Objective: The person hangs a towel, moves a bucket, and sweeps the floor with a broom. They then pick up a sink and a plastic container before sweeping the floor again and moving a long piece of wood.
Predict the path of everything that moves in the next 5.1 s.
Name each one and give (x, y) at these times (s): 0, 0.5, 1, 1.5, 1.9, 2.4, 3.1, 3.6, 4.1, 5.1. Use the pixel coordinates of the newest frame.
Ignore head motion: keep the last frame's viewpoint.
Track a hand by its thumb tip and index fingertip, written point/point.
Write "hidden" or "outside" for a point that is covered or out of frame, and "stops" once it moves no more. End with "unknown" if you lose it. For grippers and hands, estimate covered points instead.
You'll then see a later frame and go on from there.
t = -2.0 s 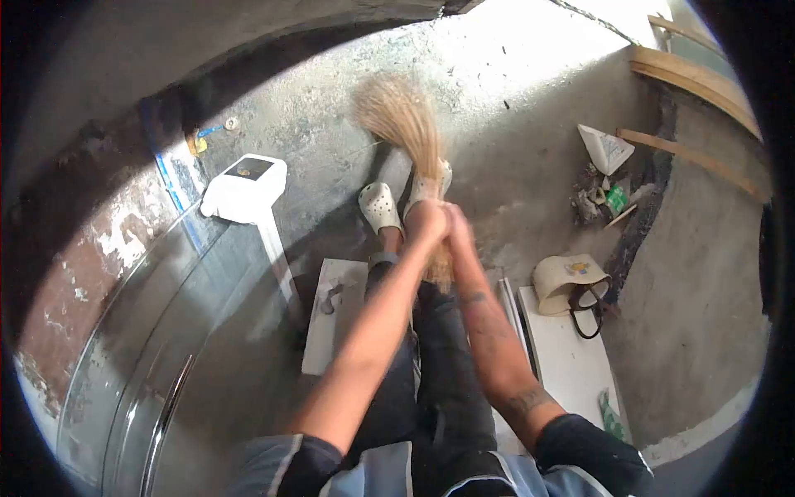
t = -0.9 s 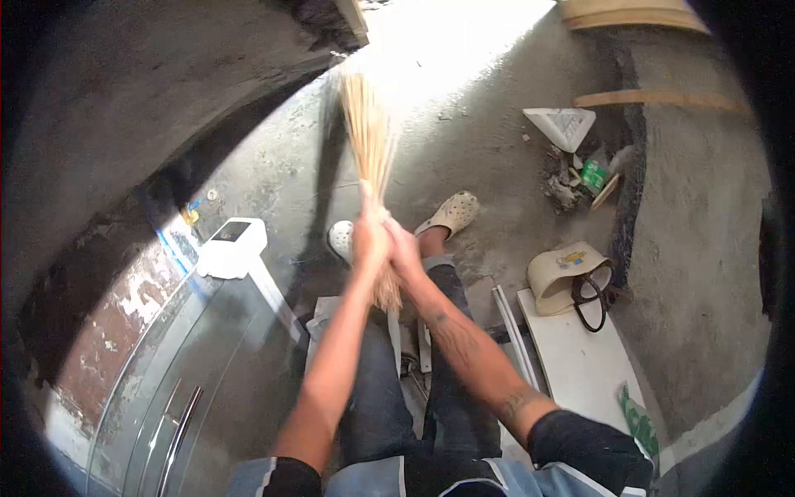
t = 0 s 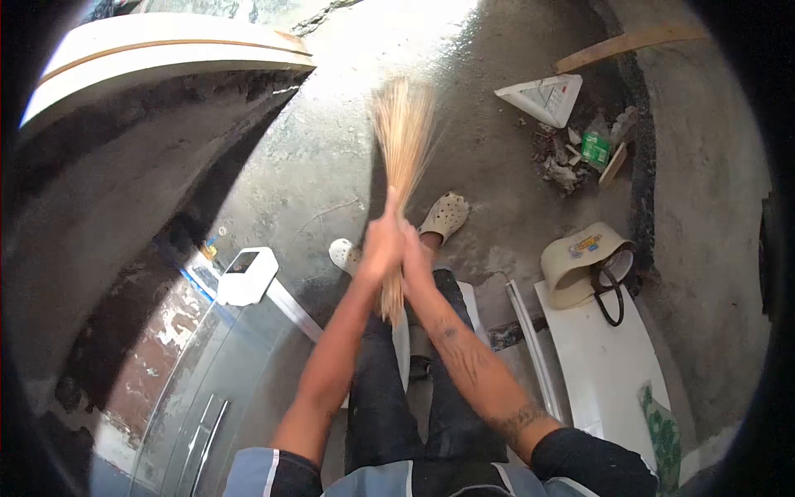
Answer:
straw hand broom: (399, 184) (419, 143) (426, 106) (349, 169) (490, 217) (387, 223) (462, 246) (551, 278) (615, 286) (559, 143)
left hand: (402, 220)/(390, 187) (426, 174)/(416, 145) (429, 129)/(423, 114) (361, 191)/(342, 166) (485, 251)/(473, 220) (413, 246)/(399, 227) (490, 271)/(483, 269) (570, 305)/(555, 286) (622, 295)/(616, 285) (554, 169)/(550, 134)
right hand: (404, 224)/(392, 227) (433, 173)/(417, 178) (438, 134)/(419, 133) (372, 192)/(357, 200) (493, 254)/(475, 251) (401, 251)/(405, 256) (472, 276)/(469, 270) (564, 309)/(552, 314) (628, 307)/(615, 310) (590, 224)/(559, 224)

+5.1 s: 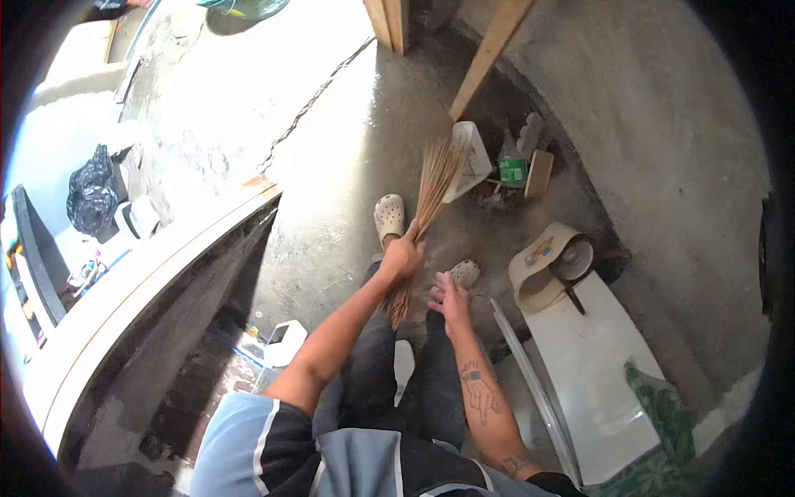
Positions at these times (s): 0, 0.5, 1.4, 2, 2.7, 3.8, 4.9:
straw hand broom: (424, 217) (411, 185) (386, 210) (457, 277) (379, 468) (391, 494) (534, 456)
left hand: (423, 239)/(417, 214) (411, 208)/(406, 188) (394, 229)/(380, 211) (476, 298)/(471, 289) outside outside (317, 482)/(305, 471)
right hand: (449, 272)/(437, 274) (421, 281)/(413, 284) (428, 285)/(418, 289) (519, 312)/(499, 312) (371, 468)/(374, 464) outside (561, 452)/(546, 460)

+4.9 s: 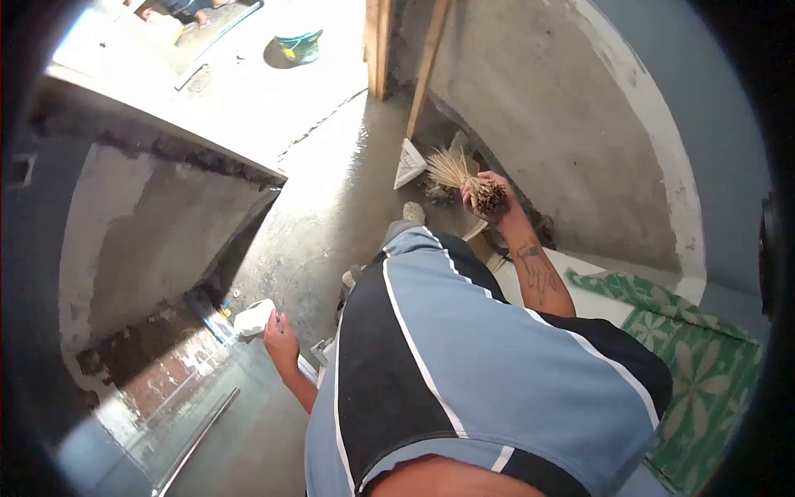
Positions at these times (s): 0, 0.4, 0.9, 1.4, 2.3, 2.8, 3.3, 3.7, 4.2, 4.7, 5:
straw hand broom: (465, 180) (495, 159) (448, 130) (427, 88) (297, 309) (342, 249) (392, 188) (429, 145) (427, 94) (425, 60) hidden
long wooden plank: (429, 62) (429, 62) (429, 62) (429, 62) (440, 31) outside outside outside (302, 1) outside outside
left hand: (283, 313)/(273, 306) (333, 257)/(319, 250) (400, 165)/(385, 145) (390, 44)/(388, 34) outside outside outside outside outside unknown
right hand: (480, 172)/(473, 177) (510, 150)/(493, 152) (450, 112)/(439, 121) (445, 75)/(434, 77) (298, 295)/(305, 301) (326, 326)/(331, 330) (400, 292)/(398, 282) (453, 154)/(444, 144) (436, 48)/(432, 48) (420, 67)/(414, 80) (385, 55)/(386, 62)

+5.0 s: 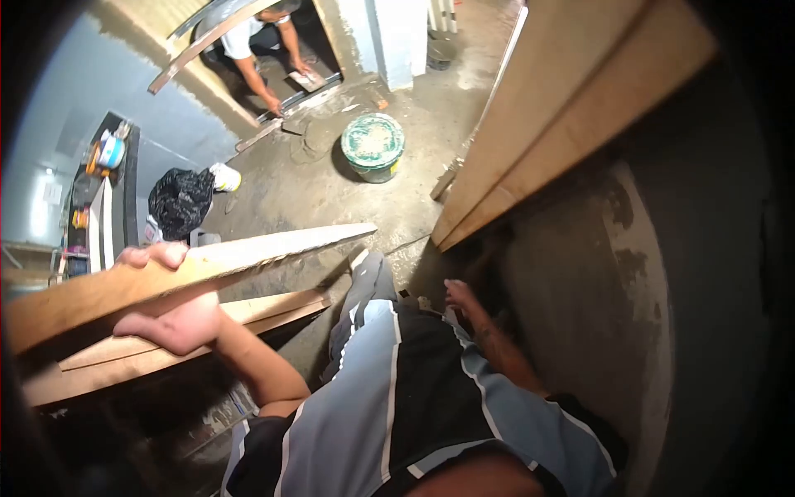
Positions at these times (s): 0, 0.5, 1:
long wooden plank: (211, 262) outside outside
left hand: (117, 339)/(131, 251) (278, 7)/(280, 10) outside
right hand: (445, 278)/(445, 279) (315, 19)/outside outside

